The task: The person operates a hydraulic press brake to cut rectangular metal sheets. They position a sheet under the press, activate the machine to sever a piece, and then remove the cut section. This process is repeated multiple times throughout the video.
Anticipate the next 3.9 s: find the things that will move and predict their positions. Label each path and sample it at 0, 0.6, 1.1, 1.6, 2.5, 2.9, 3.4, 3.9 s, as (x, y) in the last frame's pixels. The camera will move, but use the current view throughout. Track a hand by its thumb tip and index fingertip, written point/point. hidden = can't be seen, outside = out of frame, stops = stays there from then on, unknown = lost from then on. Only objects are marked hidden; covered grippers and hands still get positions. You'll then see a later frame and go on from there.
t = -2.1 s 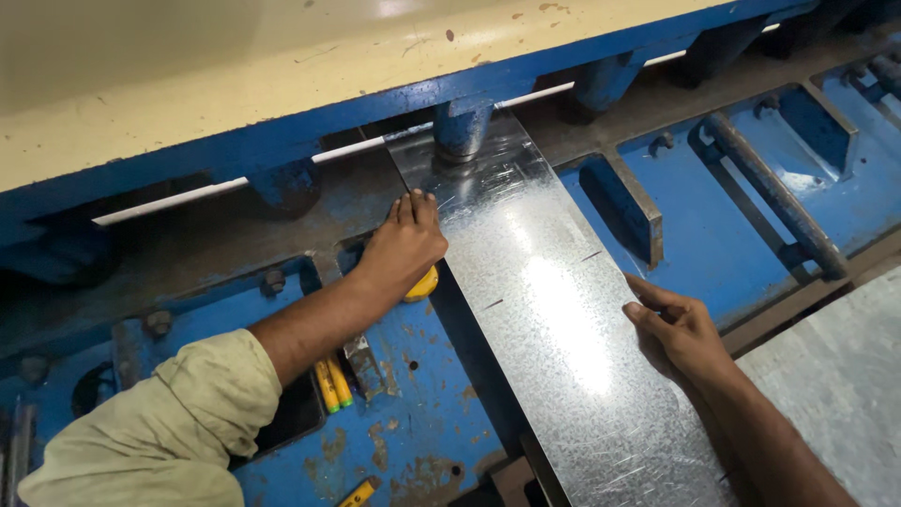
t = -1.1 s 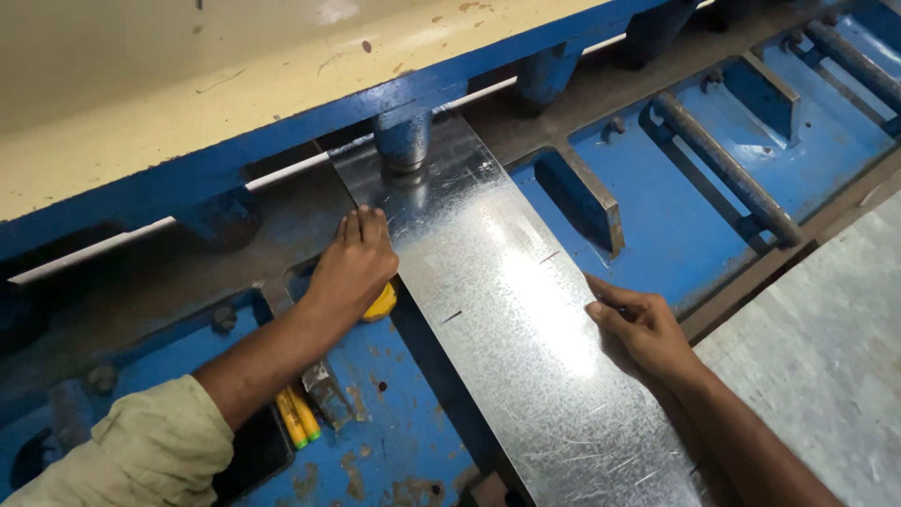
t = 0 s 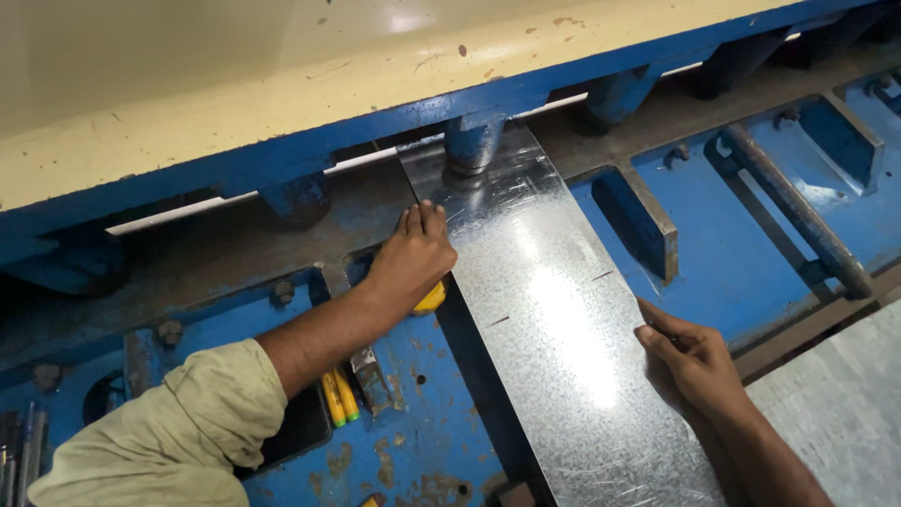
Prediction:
right hand: (644, 330)/(640, 302) (642, 332)/(635, 307) (639, 332)/(629, 307) (637, 333)/(629, 307) (632, 328)/(632, 301) (634, 326)/(630, 300) (633, 323)/(623, 298) (628, 312)/(641, 260)

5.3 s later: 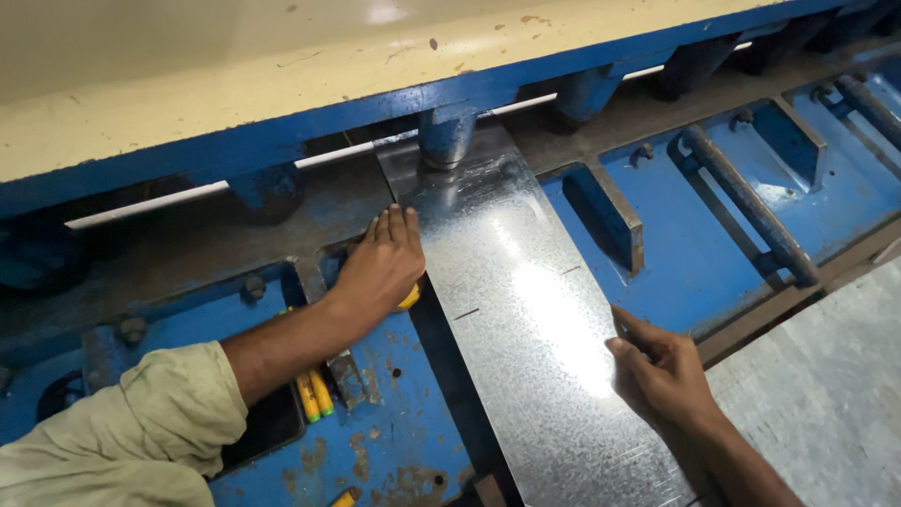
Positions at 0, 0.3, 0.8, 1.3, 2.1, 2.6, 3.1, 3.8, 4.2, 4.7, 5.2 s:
long galvanized metal sheet: (527, 310) (528, 308) (526, 309) (519, 312) (518, 308) (512, 300) stops
left hand: (402, 247)/(406, 210) (401, 246)/(404, 209) (400, 247)/(404, 210) (395, 246)/(401, 212) (391, 239)/(396, 210) (385, 241)/(394, 209) (381, 240)/(388, 208) (383, 241)/(388, 209) (386, 245)/(391, 207) stops
right hand: (613, 346)/(614, 313) (616, 346)/(617, 315) (614, 346)/(605, 313) (608, 347)/(607, 315) (609, 345)/(603, 314) (598, 337)/(596, 314) (596, 336)/(594, 311) (598, 335)/(599, 309) (598, 335)/(595, 310) (595, 334)/(596, 311) (602, 333)/(602, 308)

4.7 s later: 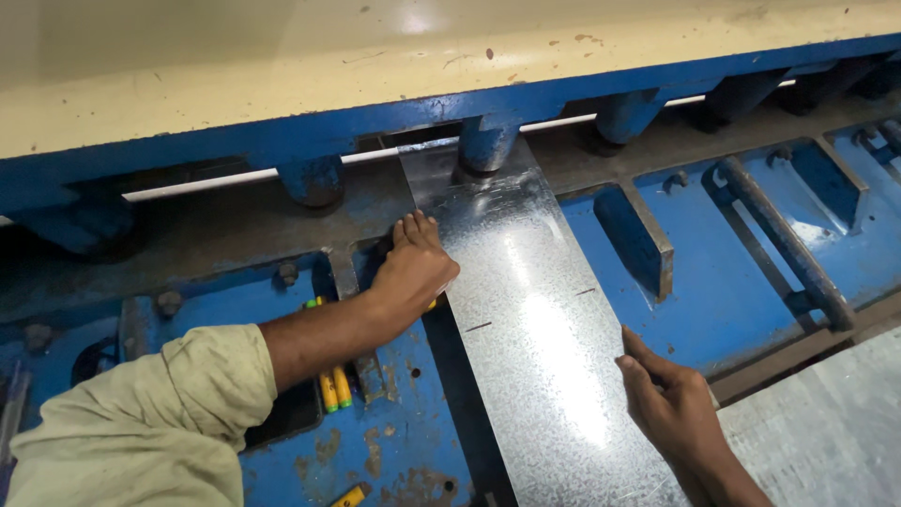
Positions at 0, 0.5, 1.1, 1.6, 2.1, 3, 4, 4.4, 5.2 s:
long galvanized metal sheet: (536, 321) (540, 322) (544, 329) (556, 327) (561, 328) (547, 329) (546, 330) stops
left hand: (420, 256)/(428, 218) (422, 251)/(430, 215) (430, 239)/(428, 221) (437, 245)/(450, 225) (431, 258)/(438, 219) (420, 245)/(427, 211) (415, 245)/(425, 210) stops
right hand: (623, 363)/(625, 339) (629, 363)/(631, 337) (629, 366)/(634, 336) (580, 238)/(607, 194) (637, 374)/(649, 334) (626, 365)/(633, 329) (625, 365)/(626, 328) (620, 358)/(622, 326) (618, 353)/(610, 333)

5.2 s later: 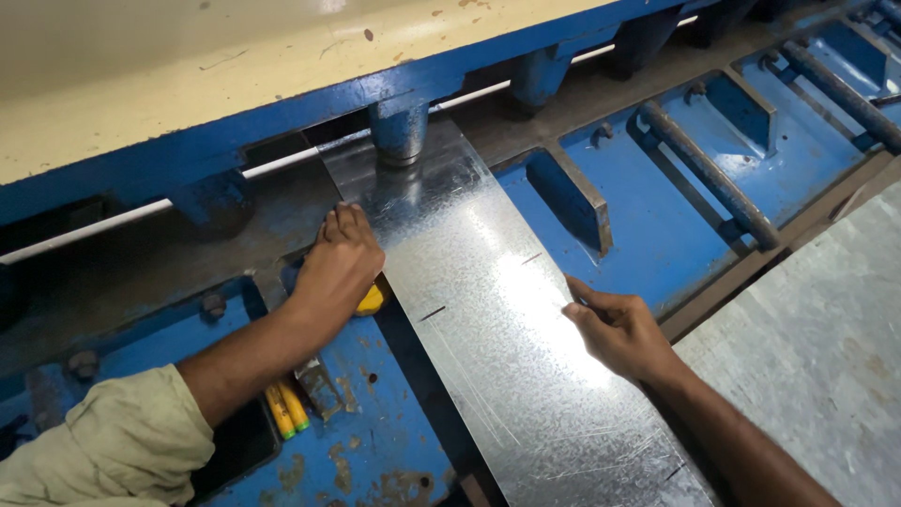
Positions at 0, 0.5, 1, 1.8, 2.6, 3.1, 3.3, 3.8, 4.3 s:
long galvanized metal sheet: (498, 310) (500, 309) (498, 301) (499, 299) (484, 269) (481, 266) (482, 267) (490, 276) (492, 287)
left hand: (345, 239)/(351, 203) (348, 239)/(351, 203) (354, 240)/(352, 203) (352, 235)/(356, 195) (361, 237)/(361, 198) (360, 237)/(363, 200) (357, 238)/(360, 201) (357, 232)/(356, 205) (364, 241)/(372, 217)
right hand: (571, 312)/(562, 292) (571, 306)/(567, 281) (574, 307)/(571, 279) (574, 307)/(572, 281) (574, 309)/(573, 294) (581, 309)/(582, 301) (580, 312)/(580, 301) (577, 310)/(572, 293) (571, 306)/(570, 287)

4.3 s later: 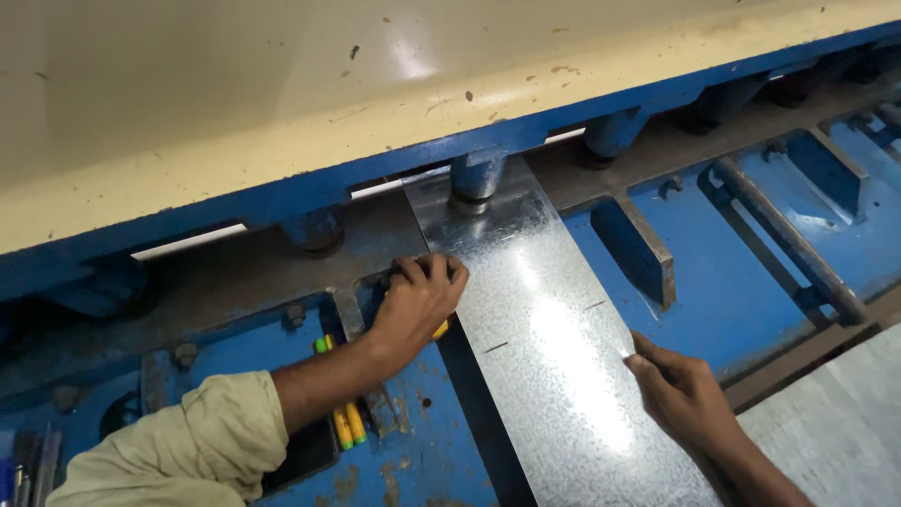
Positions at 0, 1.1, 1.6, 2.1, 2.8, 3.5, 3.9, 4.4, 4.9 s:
long galvanized metal sheet: (550, 334) (560, 350) (563, 337) (557, 335) (558, 342) stops
right hand: (632, 360)/(630, 339) (628, 365)/(632, 352) (597, 306)/(596, 311) (652, 322)/(660, 287) (656, 385)/(657, 349) (653, 380)/(652, 344) stops

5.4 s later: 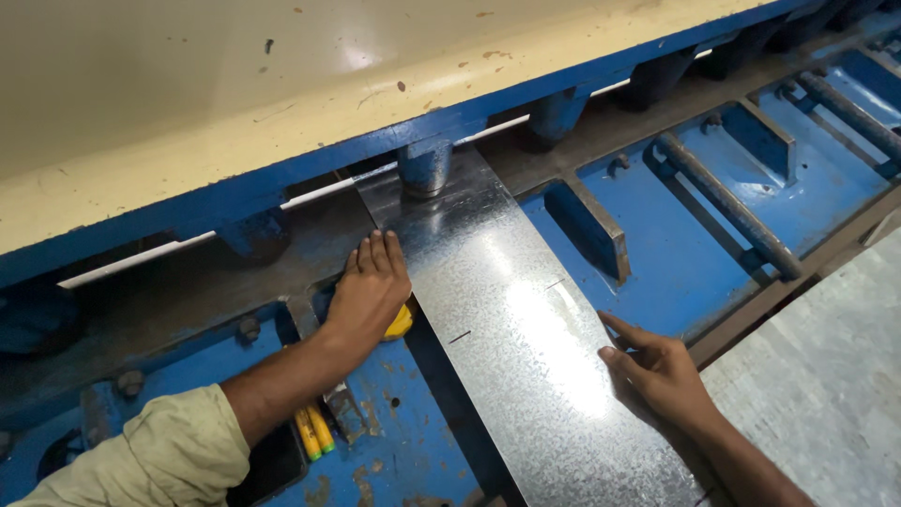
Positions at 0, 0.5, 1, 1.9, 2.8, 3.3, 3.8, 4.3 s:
long galvanized metal sheet: (515, 324) (515, 325) (515, 323) (518, 337) (526, 350) (524, 344) (525, 336) (528, 331)
left hand: (380, 267)/(386, 234) (378, 269)/(386, 235) (380, 266)/(386, 232) (378, 275)/(381, 250) (414, 338)/(435, 307) (419, 346)/(446, 307) (409, 333)/(439, 287) (419, 292)/(427, 253)
right hand: (601, 353)/(601, 317) (606, 356)/(606, 326) (609, 353)/(607, 322) (598, 344)/(595, 310) (594, 343)/(599, 300) (585, 330)/(595, 281) (599, 238)/(605, 210) (606, 342)/(605, 311)

